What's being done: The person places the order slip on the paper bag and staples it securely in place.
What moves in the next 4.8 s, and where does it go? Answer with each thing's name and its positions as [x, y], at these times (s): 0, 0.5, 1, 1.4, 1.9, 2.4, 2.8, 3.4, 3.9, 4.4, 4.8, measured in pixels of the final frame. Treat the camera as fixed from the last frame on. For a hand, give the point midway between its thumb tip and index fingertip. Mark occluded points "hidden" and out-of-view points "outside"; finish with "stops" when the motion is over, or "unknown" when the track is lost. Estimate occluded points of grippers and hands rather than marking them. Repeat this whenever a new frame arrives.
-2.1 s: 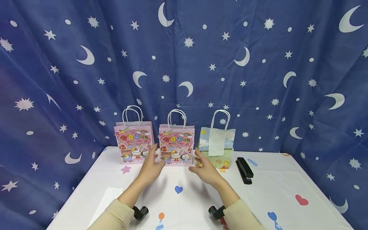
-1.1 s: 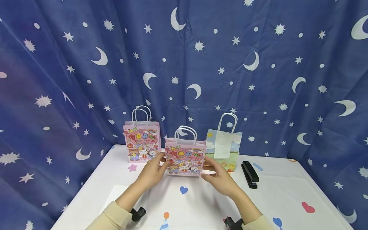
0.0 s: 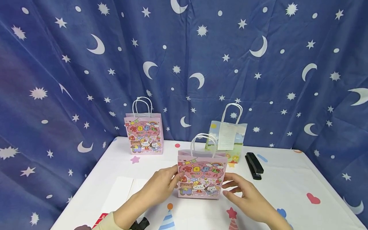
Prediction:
left hand: [182, 176] [182, 180] [180, 169] [186, 158] [188, 159] [187, 161] [186, 160] [163, 172] [143, 186] [140, 187] [142, 183]
right hand: [219, 183] [220, 186] [225, 176] [222, 163] [216, 159] [215, 161] stops

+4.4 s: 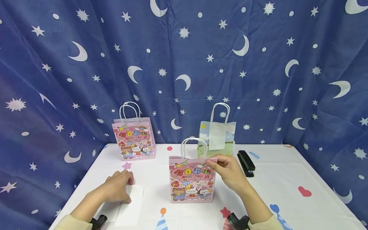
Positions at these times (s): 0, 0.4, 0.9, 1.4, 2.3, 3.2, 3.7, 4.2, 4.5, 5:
white order slip: [130, 204] [132, 205] [144, 199] [165, 188] [183, 178] [192, 176] [193, 175] [192, 174] [191, 173] [189, 172]
left hand: [131, 194] [133, 189] [141, 184] [158, 173] [177, 162] [186, 165] [185, 163] stops
right hand: [205, 163] [205, 163] [205, 164] [205, 164] [205, 164] [202, 167] [203, 165] [203, 166] [212, 159] [244, 150]

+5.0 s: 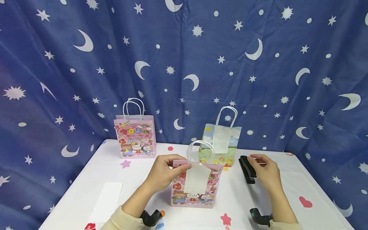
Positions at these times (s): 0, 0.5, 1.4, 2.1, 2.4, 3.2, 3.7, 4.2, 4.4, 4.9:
black stapler: [247, 169] [247, 169] [248, 168] [260, 145] [259, 148] [231, 167] [216, 165] [208, 161] [205, 159] [205, 159]
right hand: [248, 156] [253, 165] [251, 164] [259, 148] [253, 150] [220, 168] [205, 165] [207, 156] [206, 156] [199, 167]

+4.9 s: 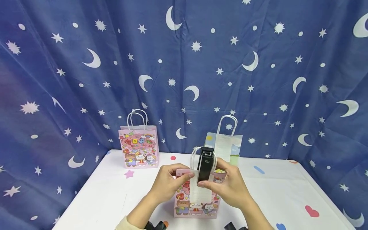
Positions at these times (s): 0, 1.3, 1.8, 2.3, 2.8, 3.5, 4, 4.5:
black stapler: [206, 165] [205, 167] [205, 166] [204, 166] [204, 165] [205, 165] [207, 167] [216, 164]
left hand: [193, 175] [201, 180] [200, 178] [201, 178] [201, 178] [201, 178] [197, 174] [195, 178]
right hand: [200, 173] [199, 174] [199, 173] [199, 172] [199, 172] [199, 171] [202, 170] [210, 168]

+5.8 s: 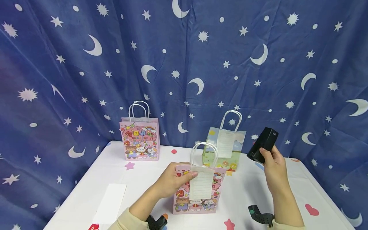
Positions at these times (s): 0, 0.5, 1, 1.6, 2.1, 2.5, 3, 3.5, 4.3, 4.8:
pink cartoon paper bag: [197, 190] [198, 190] [198, 189] [197, 189] [197, 189] [197, 189] [198, 188] [198, 188] [191, 178] [189, 166]
white order slip: [201, 183] [201, 183] [202, 183] [202, 182] [201, 182] [201, 182] [201, 181] [201, 180] [193, 169] [191, 158]
black stapler: [263, 145] [263, 151] [256, 163] [253, 172] [253, 176] stops
left hand: [199, 172] [198, 172] [198, 172] [198, 172] [198, 173] [198, 173] [196, 176] [193, 180] [180, 181] [168, 168]
right hand: [262, 143] [264, 149] [255, 158] [252, 168] [252, 172] [255, 167] [242, 156] [213, 184] [203, 179] [200, 170]

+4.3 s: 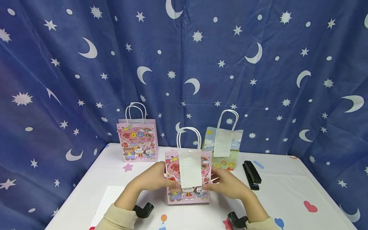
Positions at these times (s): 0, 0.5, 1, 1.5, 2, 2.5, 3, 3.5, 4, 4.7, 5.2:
pink cartoon paper bag: [188, 178] [186, 166] [182, 162] [181, 157] [180, 151] [181, 147] stops
pink cartoon paper bag: [138, 141] [138, 141] [138, 141] [138, 141] [138, 141] [138, 141] [138, 141] [138, 141] [138, 142] [136, 145] [135, 153]
white order slip: [190, 169] [188, 158] [184, 156] [183, 151] [181, 146] [183, 141] stops
left hand: [178, 182] [166, 169] [165, 168] [165, 164] [162, 156] [164, 150] [159, 158] [137, 161] [119, 152] [120, 151] [118, 159]
right hand: [201, 179] [198, 170] [199, 169] [195, 173] [192, 169] [190, 163] [187, 167] [169, 169] [152, 156] [150, 155] [153, 159]

